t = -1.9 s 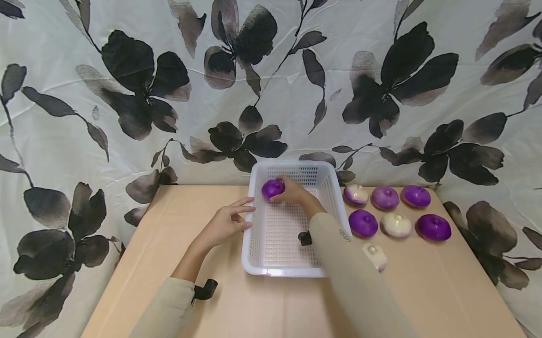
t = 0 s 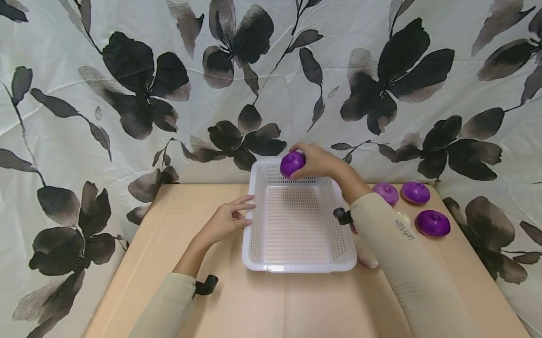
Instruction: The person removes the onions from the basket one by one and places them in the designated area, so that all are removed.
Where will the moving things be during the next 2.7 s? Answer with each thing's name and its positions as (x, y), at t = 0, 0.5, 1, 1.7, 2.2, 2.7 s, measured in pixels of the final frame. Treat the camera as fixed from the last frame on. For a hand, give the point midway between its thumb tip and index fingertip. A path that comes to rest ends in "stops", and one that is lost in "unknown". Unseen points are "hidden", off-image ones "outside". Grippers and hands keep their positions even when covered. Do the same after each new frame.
purple onion: (293, 164) (324, 169) (361, 192) (404, 233) (409, 244) (407, 248)
right hand: (290, 165) (321, 169) (359, 193) (403, 233) (408, 246) (406, 248)

